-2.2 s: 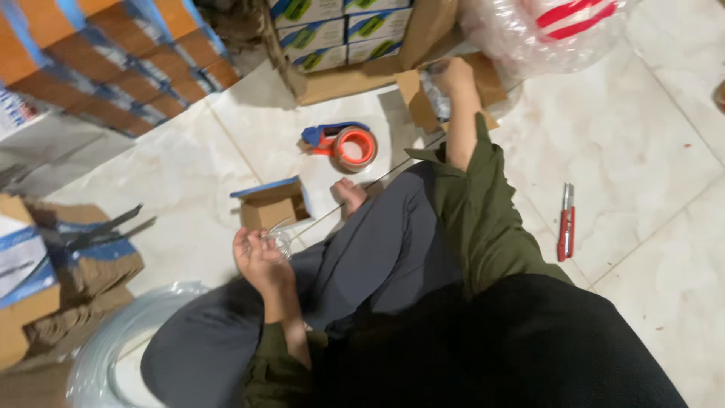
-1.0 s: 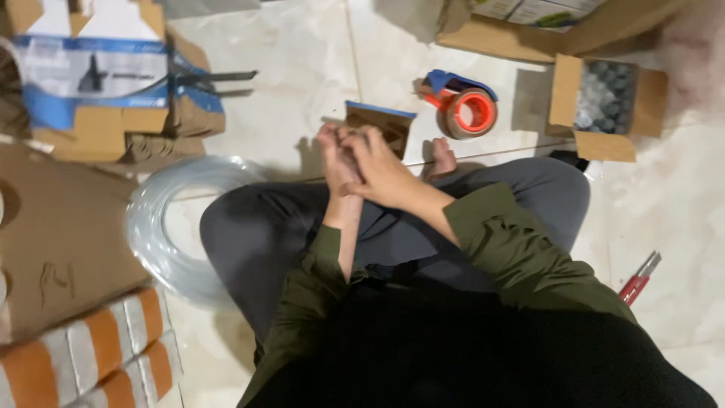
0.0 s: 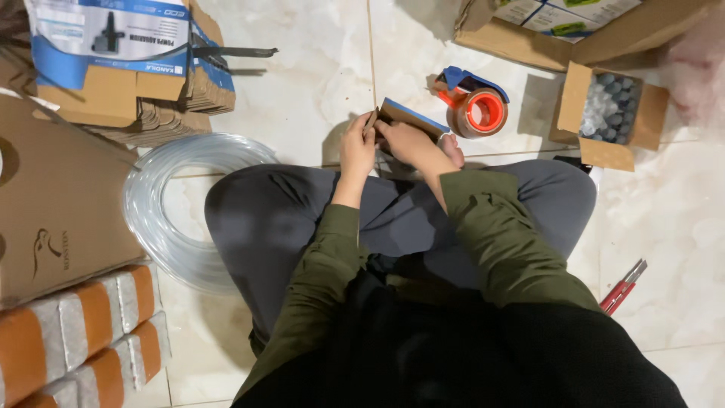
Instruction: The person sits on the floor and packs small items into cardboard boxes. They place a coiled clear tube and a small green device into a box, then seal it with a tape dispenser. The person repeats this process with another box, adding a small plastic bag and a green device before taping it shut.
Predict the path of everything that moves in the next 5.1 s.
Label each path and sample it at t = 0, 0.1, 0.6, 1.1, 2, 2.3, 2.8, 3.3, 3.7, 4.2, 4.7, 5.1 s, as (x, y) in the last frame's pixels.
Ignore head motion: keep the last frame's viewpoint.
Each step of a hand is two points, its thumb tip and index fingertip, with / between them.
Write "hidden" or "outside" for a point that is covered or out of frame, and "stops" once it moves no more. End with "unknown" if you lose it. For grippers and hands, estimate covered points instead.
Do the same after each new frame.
left hand: (373, 127)/(372, 110) (377, 129)/(374, 112) (372, 130)/(366, 114) (369, 129)/(361, 115) (377, 131)/(369, 117) (377, 129)/(365, 116) (380, 134)/(368, 118) (384, 141)/(376, 118) (389, 137)/(376, 118) (391, 135)/(372, 118) (396, 131)/(381, 113) (364, 119)/(358, 101)
right hand: (387, 142)/(378, 125) (377, 146)/(384, 130) (385, 135)/(388, 122) (388, 126)/(388, 126) (408, 136)/(408, 140) (411, 128)/(407, 133) (411, 136)/(408, 144) (386, 134)/(387, 134) (386, 141)/(386, 145) (399, 138)/(396, 140) (413, 138)/(407, 134) (516, 7)/outside

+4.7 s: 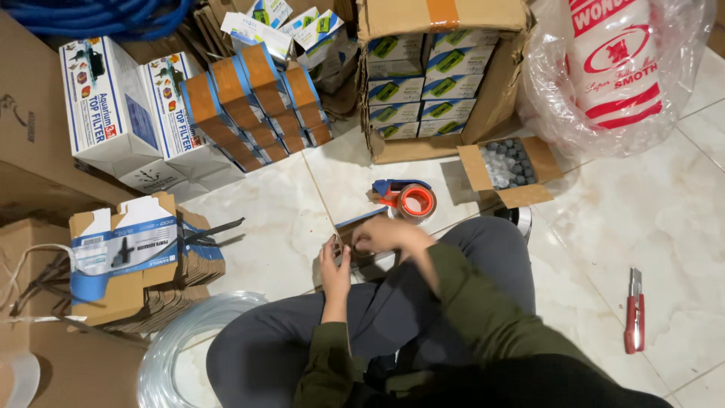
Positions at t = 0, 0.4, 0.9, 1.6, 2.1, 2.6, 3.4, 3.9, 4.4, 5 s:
white and green air pump box: (395, 91) (395, 91) (399, 87) (367, 162) (329, 267) (337, 263) (318, 267) (316, 255) (329, 269) (317, 246)
left hand: (348, 246)/(335, 237) (322, 246)/(314, 235) (307, 251)/(308, 242) (339, 241)/(312, 224) (345, 294)/(308, 243) (348, 282)/(319, 240) (330, 299)/(289, 250) (334, 279)/(297, 240) (352, 293)/(325, 243) (319, 285)/(231, 265)
right hand: (357, 246)/(355, 245) (399, 138)/(399, 114) (393, 107)/(392, 102) (369, 194)/(375, 138) (359, 277)/(325, 240) (342, 269)/(343, 239) (337, 267)/(337, 246) (336, 269)/(355, 269) (347, 268)/(341, 250) (359, 231)/(383, 236)

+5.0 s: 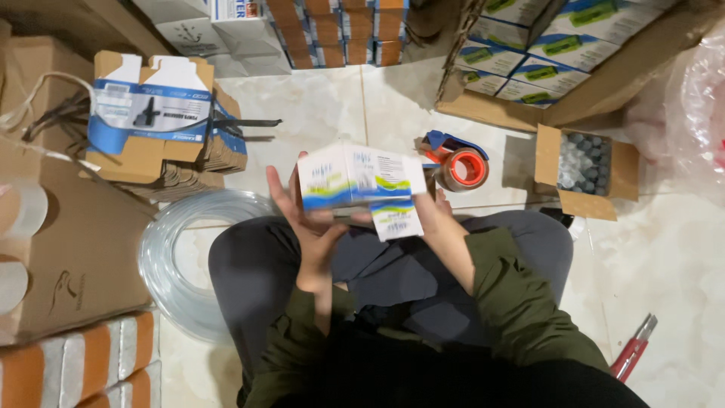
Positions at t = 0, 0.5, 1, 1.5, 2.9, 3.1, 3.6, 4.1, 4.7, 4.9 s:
small blue cardboard box: (399, 179) (399, 179) (399, 179) (399, 179) (399, 179) (399, 179) (399, 179) (399, 179) (399, 204) (390, 193)
white and green air pump box: (357, 179) (334, 198) (289, 197) (311, 188) (349, 202) stops
green air pump device: hidden hidden (346, 208) (358, 211) (389, 184) (389, 184) (387, 193) (385, 200) stops
left hand: (354, 225)/(267, 169) (356, 207)/(263, 186) (277, 191)/(235, 190) (300, 177)/(265, 186) (337, 192)/(334, 183) (343, 194)/(332, 182) (322, 183)/(343, 176) (322, 180)/(345, 169) (333, 184)/(348, 179) (323, 182)/(332, 180)
right hand: (404, 179)/(423, 192) (360, 202)/(353, 182) (363, 228)/(369, 214) (359, 224)/(368, 191) (408, 207)/(399, 179) (404, 208)/(401, 179) (397, 215)/(399, 186) (402, 205)/(398, 188) (445, 209)/(447, 214) (426, 195)/(431, 192)

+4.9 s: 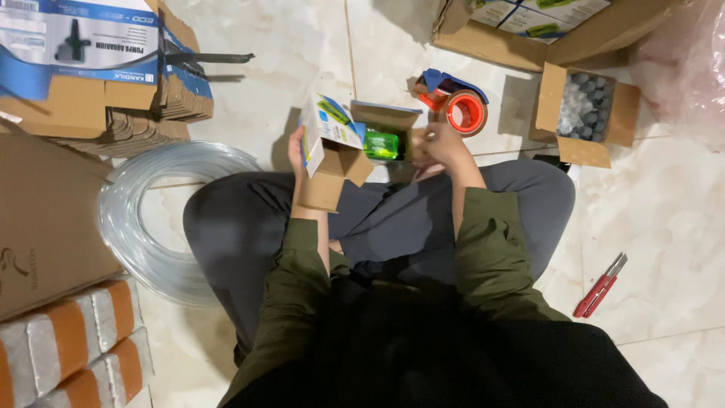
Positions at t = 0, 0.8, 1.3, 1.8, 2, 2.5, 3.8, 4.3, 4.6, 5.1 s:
small blue cardboard box: (387, 138) (367, 154) (361, 142) (356, 139) (374, 157) (374, 157) (346, 98) (339, 85) (325, 85) (319, 86)
white and green air pump box: (332, 144) (314, 140) (310, 138) (293, 139) (326, 131) hidden hidden hidden hidden hidden
orange and blue tape dispenser: (458, 104) (458, 104) (458, 104) (458, 104) (458, 104) (458, 104) (380, 109) (371, 93) (368, 100) (368, 104)
left hand: (304, 125)/(313, 123) (288, 124)/(305, 114) (283, 128)/(296, 118) (263, 127)/(273, 116) (300, 113)/(310, 103) (342, 123)/(330, 100) (336, 127)/(352, 91) (349, 133)/(360, 77) (312, 125)/(319, 69) (308, 125)/(315, 76)
right hand: (419, 139)/(423, 135) (371, 153)/(365, 124) (365, 163)/(346, 134) (355, 177)/(349, 142) (353, 161)/(350, 112) outside (395, 139)/(375, 103) (387, 133)/(368, 86) (384, 139)/(362, 95) (386, 141)/(364, 101)

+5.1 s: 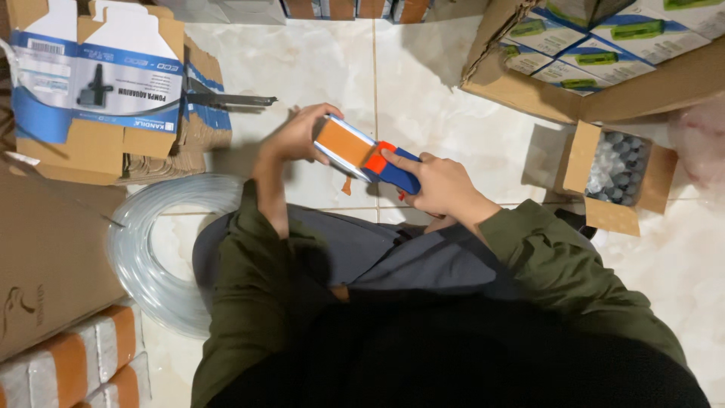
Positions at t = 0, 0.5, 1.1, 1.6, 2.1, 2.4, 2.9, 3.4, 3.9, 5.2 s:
small blue cardboard box: (343, 146) (364, 152) (358, 147) (352, 144) (378, 121) (381, 119) (410, 97) outside outside outside
orange and blue tape dispenser: (393, 169) (401, 161) (402, 164) (397, 167) (481, 159) (484, 148) stops
small blue cardboard box: (97, 91) (97, 91) (97, 91) (97, 91) (97, 91) (97, 91) (97, 91) (97, 91) (97, 91) (388, 171)
left hand: (327, 168)/(339, 119) (374, 182)/(391, 131) (361, 180)/(378, 128) (327, 152)/(345, 115) (375, 150)/(377, 89) (389, 149)/(377, 90) (388, 126)/(365, 61) (357, 96)/(342, 55) (274, 67)/(242, 35) (320, 161)/(321, 142)
right hand: (407, 199)/(388, 154) (411, 197)/(394, 145) (406, 194)/(388, 144) (408, 195)/(387, 156) (482, 154)/(458, 125) (436, 120)/(440, 78) (411, 138)/(431, 84) outside outside (444, 196)/(445, 156)

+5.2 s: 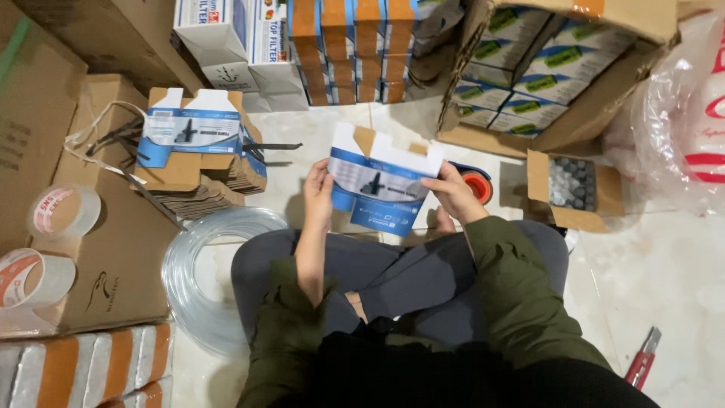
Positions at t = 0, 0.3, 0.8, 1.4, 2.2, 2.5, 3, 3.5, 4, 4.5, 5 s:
small blue cardboard box: (382, 184) (376, 198) (374, 199) (386, 210) (387, 214) (394, 227) (394, 191) (376, 201) stops
large coil of clear tubing: (231, 280) (231, 280) (231, 280) (231, 280) (231, 280) (231, 280) (231, 280) (231, 280) (231, 280) (245, 270) (231, 276)
left hand: (331, 173)/(332, 159) (344, 192)/(334, 163) (354, 182)/(339, 180) (370, 191)/(373, 178) (377, 211)/(367, 192) (375, 216)/(377, 203) (363, 200)/(348, 172) (227, 232)/(215, 221) (220, 239)/(209, 238) (207, 237)/(205, 241) (185, 261)/(188, 287)
right hand: (419, 181)/(417, 156) (400, 192)/(384, 183) (383, 191)/(400, 175) (392, 196)/(393, 184) (397, 209)/(396, 191) (388, 198)/(383, 200) (384, 220)/(379, 211) (387, 220)/(370, 213) (379, 224)/(370, 216) (379, 227)/(371, 217) (357, 224)/(352, 205)

